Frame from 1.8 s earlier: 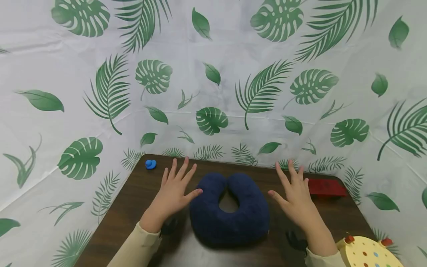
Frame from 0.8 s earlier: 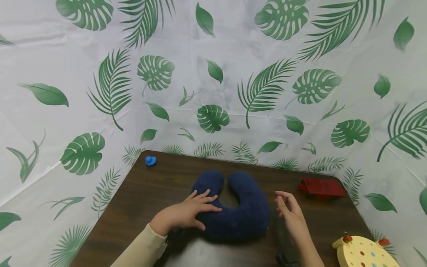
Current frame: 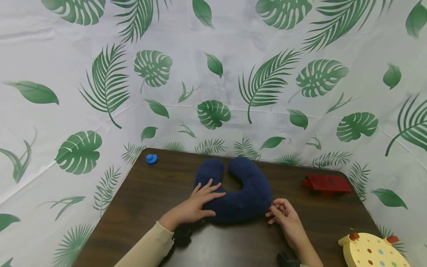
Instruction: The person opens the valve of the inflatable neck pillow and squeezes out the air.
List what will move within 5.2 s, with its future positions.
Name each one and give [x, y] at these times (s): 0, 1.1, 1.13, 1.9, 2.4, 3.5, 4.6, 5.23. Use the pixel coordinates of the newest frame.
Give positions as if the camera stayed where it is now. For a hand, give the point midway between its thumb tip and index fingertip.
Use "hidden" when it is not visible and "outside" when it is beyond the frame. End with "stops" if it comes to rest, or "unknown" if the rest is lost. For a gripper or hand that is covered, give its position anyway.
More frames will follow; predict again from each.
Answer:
navy inflatable neck pillow: [235, 202] [237, 202] [237, 202] [236, 202] [237, 201] [236, 197] [236, 193] [236, 193]
right hand: [273, 205] [275, 206] [275, 206] [275, 208] [276, 204] [267, 209] [229, 214] [208, 212]

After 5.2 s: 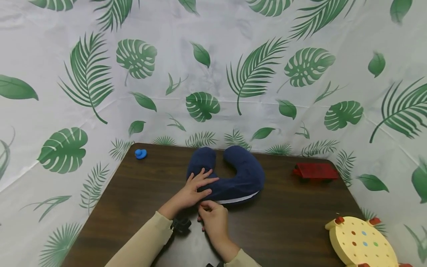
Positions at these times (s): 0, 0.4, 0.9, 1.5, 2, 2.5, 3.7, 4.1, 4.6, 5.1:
left hand: [217, 185] [214, 185] [215, 193] [222, 197] [224, 199] [220, 190] [217, 194] unknown
right hand: [199, 205] [199, 204] [226, 190] [236, 198] [234, 194] [233, 188] [230, 193] [229, 196] [229, 196] [232, 195]

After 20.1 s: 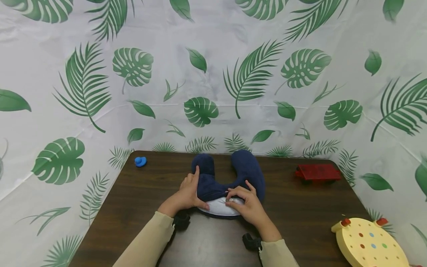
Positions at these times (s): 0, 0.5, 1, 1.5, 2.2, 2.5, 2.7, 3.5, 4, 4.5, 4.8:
left hand: [206, 185] [207, 184] [205, 183] [205, 182] [207, 182] [208, 186] [209, 188] [211, 189] [214, 192] [214, 195] [215, 190]

